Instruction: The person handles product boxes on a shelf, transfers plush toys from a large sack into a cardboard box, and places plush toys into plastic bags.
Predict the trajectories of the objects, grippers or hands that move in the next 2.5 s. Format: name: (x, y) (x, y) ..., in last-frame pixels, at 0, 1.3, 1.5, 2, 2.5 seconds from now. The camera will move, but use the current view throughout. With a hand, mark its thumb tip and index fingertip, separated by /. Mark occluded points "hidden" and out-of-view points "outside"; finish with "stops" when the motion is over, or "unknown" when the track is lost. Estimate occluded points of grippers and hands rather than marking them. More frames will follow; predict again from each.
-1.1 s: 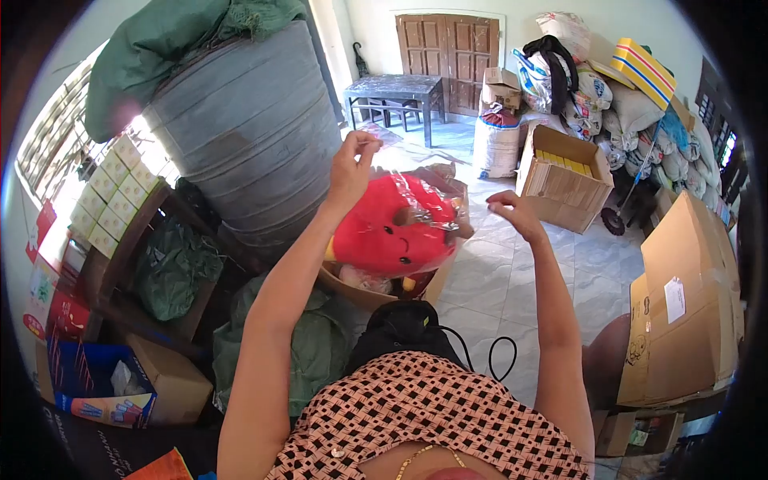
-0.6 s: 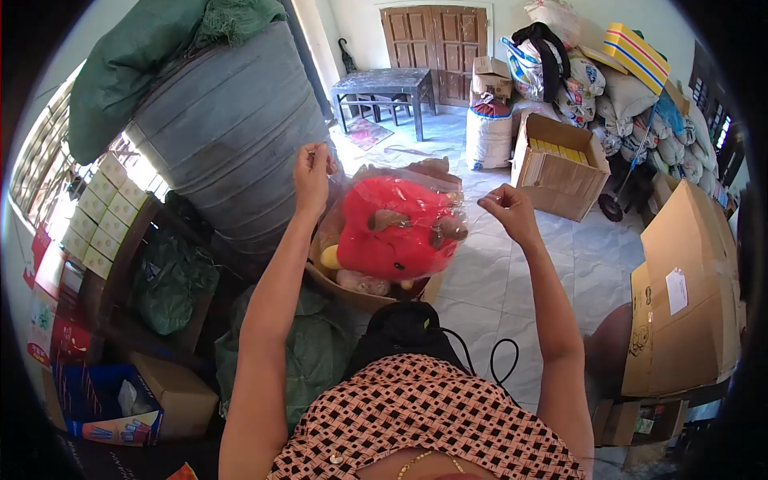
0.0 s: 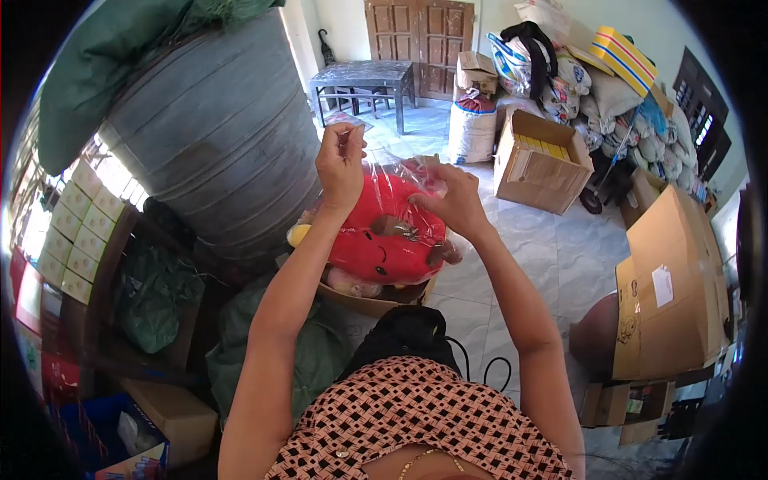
red plush toy in clear plastic bag: (384, 228) (366, 209) (363, 212) (362, 209) (372, 215)
left hand: (361, 130)/(357, 132) (366, 144)/(373, 143) (365, 146)/(372, 145) (373, 143)/(381, 142) (373, 139)/(386, 144)
right hand: (419, 198)/(429, 168) (429, 183)/(436, 162) (417, 161)/(427, 138) (389, 167)/(377, 150) (390, 179)/(380, 149)

